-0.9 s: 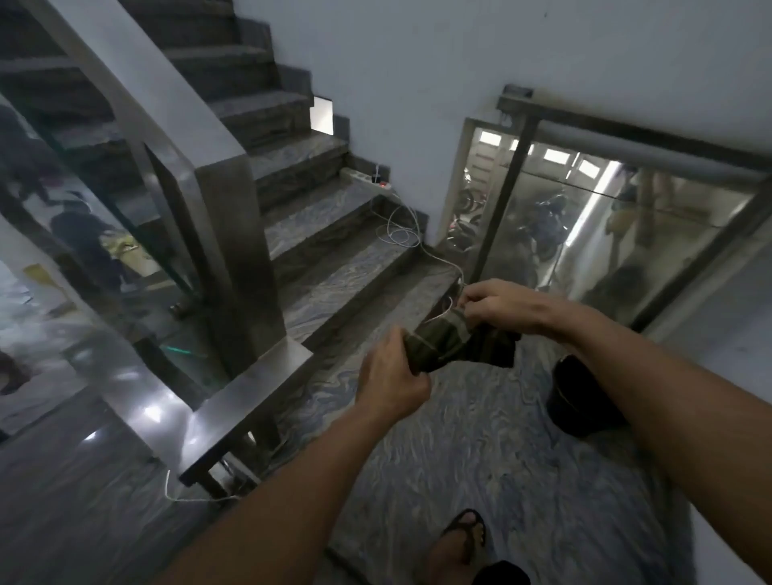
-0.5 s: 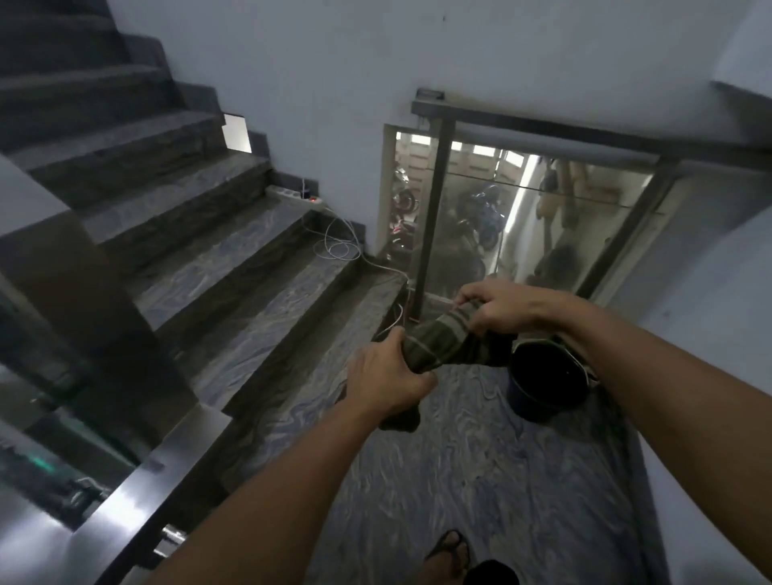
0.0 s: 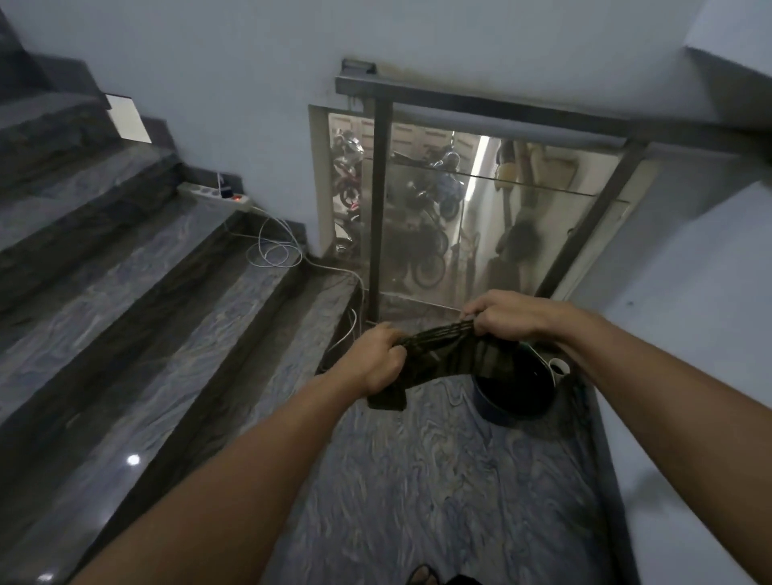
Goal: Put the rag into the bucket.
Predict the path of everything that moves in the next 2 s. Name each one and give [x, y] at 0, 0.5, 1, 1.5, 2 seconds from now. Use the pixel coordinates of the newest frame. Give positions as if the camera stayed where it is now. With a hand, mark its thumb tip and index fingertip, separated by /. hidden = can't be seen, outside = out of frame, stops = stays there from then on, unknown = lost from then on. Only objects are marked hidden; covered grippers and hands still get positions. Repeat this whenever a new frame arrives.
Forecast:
dark green plaid rag: [444, 355] [489, 258] [501, 245] [528, 277] [534, 334]
left hand: [400, 346]/[412, 347] [475, 273]/[461, 261] [454, 247]/[456, 246] [492, 259]/[494, 262] [509, 317]/[512, 318]
right hand: [479, 327]/[471, 339] [516, 237]/[529, 239] [531, 233]/[524, 233] [573, 290]/[565, 283] [565, 351]/[564, 347]

